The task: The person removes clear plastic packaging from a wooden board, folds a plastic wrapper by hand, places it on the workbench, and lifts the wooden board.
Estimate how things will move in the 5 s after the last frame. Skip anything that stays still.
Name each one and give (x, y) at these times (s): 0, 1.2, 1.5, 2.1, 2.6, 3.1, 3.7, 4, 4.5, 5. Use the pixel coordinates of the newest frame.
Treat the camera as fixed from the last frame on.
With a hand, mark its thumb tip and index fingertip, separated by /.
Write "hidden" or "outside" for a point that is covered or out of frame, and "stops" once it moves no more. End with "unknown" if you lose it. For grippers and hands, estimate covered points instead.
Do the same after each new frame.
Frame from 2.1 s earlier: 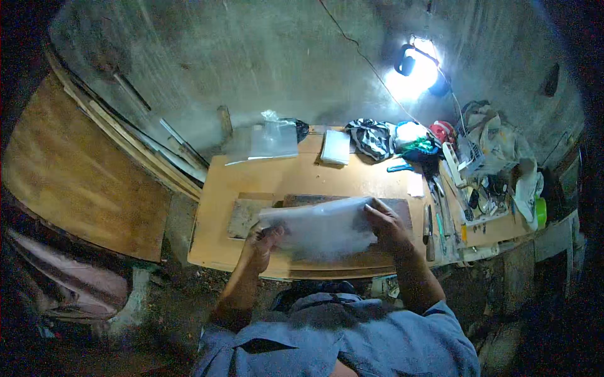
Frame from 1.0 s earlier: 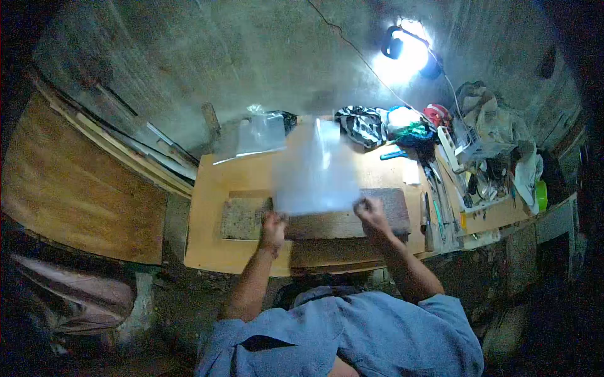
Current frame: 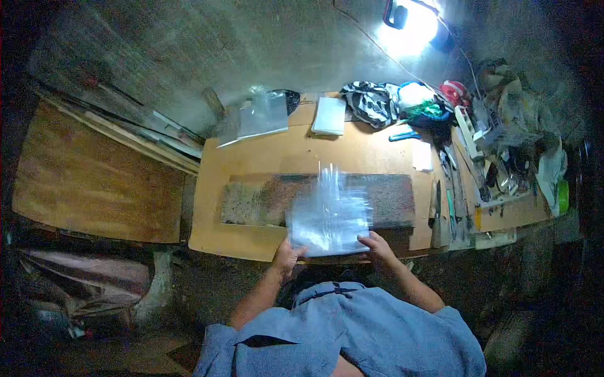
large clear plastic sheets: (329, 219) (273, 106) (267, 121) stops
dark wooden board: (368, 198) (368, 198) (368, 198) (368, 198) (368, 198) (346, 197) (337, 196) stops
left hand: (307, 246)/(301, 231) (217, 258)/(232, 259) (225, 255)/(239, 257) (278, 239)/(279, 244) (323, 366)/(325, 357) (300, 214)/(295, 196) (283, 219)/(273, 200) (275, 220)/(254, 205) stops
right hand: (357, 239)/(357, 234) (254, 131)/(265, 134) (278, 189)/(282, 180) (383, 235)/(388, 229) (396, 234)/(399, 227) (401, 219)/(417, 214) (390, 221)/(410, 209) (398, 215)/(415, 206) stops

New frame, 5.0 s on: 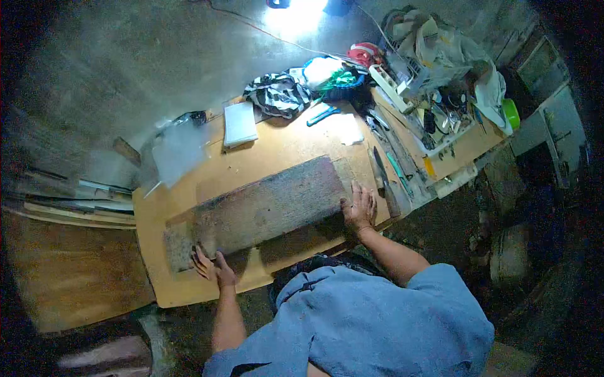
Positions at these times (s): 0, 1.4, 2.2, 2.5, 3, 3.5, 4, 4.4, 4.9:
right hand: (341, 198)/(356, 182) (342, 134)/(362, 127) (346, 131)/(356, 125) (346, 131)/(354, 122) (344, 131)/(354, 123) (345, 132)/(354, 123) (346, 133)/(356, 124) stops

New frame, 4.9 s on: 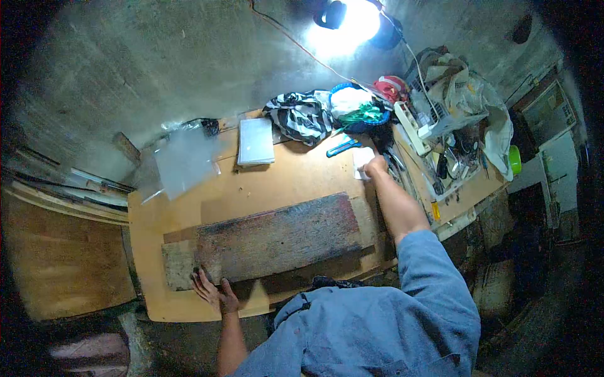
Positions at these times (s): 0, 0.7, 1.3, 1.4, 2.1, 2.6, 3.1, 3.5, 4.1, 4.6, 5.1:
small white folded plastic wrapper: (362, 162) (363, 162) (363, 162) (363, 162) (363, 162) (363, 163) (363, 161) (364, 160) (362, 164) (346, 230) (323, 289)
left hand: (225, 277)/(200, 270) (225, 277)/(200, 269) (225, 276)/(200, 270) (225, 276)/(200, 270) (224, 277)/(200, 270) (225, 276)/(200, 269) (224, 276)/(200, 270) (225, 276)/(200, 269) (223, 277)/(200, 271) (226, 280)/(200, 275) (318, 289)/(316, 282)
right hand: (359, 169)/(377, 159) (358, 170)/(374, 158) (357, 168)/(374, 162) (357, 168)/(374, 162) (358, 160)/(372, 163) (359, 171)/(376, 162) (357, 170)/(371, 162) (359, 169)/(374, 158) (365, 171)/(370, 163) (355, 244)/(350, 225) (337, 295)/(330, 281)

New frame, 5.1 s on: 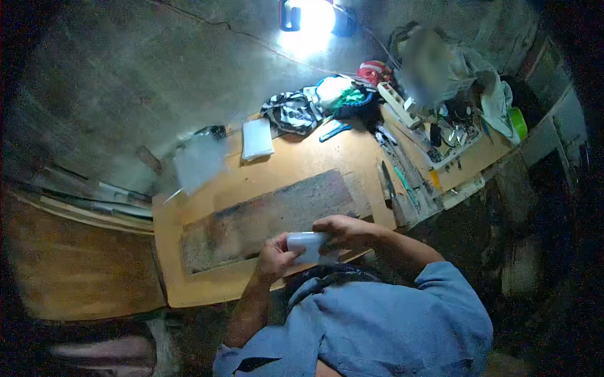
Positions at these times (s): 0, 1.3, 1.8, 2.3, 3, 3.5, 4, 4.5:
small white folded plastic wrapper: (310, 248) (301, 236) (303, 239) (299, 250) (306, 250) (312, 263) (310, 259) (309, 258)
left hand: (304, 247)/(303, 241) (290, 235)/(288, 227) (297, 238)/(296, 231) (297, 241)/(304, 233) (298, 252)/(297, 245) (305, 261)/(307, 254) (299, 252)/(300, 252) (296, 249)/(297, 252)
right hand: (323, 252)/(316, 240) (309, 234)/(307, 227) (311, 239)/(306, 229) (304, 253)/(298, 236) (317, 247)/(318, 235) (318, 261)/(312, 252) (314, 255)/(310, 248) (312, 253)/(308, 247)

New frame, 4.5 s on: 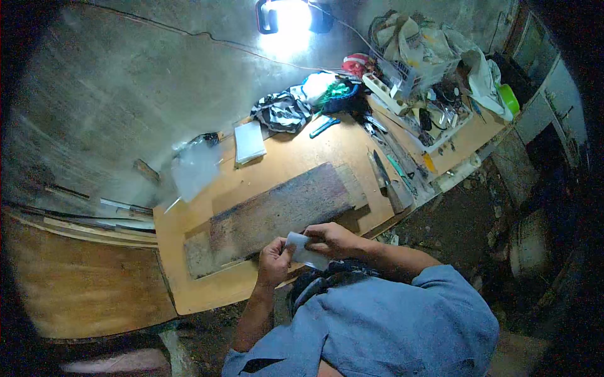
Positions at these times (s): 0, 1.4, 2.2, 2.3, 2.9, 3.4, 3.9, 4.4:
small white folded plastic wrapper: (307, 251) (302, 233) (321, 213) (335, 204) (360, 183) (345, 147) (331, 136) (336, 131)
left hand: (292, 243)/(294, 246) (301, 242)/(303, 230) (283, 228)/(276, 218) (274, 220)/(265, 210) (275, 215)/(257, 199) unknown
right hand: (309, 246)/(305, 240) (307, 233)/(304, 228) (327, 212)/(323, 203) (338, 202)/(335, 194) (361, 178)/(360, 170) (343, 140)/(344, 136) (327, 130)/(327, 129) (331, 126)/(333, 123)

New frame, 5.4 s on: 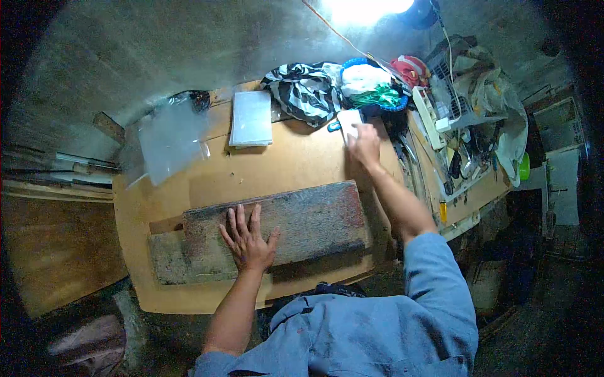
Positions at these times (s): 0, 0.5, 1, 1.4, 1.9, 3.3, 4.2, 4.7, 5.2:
long knife: (397, 205) (397, 205) (397, 205) (397, 205) (397, 205) (395, 191) (385, 184) (394, 185) (393, 184)
right hand: (350, 135)/(355, 124) (330, 146)/(334, 132) (355, 192)/(360, 179) (341, 240)/(359, 211) (344, 249)/(359, 226) (395, 212)/(406, 198) (393, 197)/(400, 189) (377, 206)/(390, 197) (353, 220)/(375, 209)

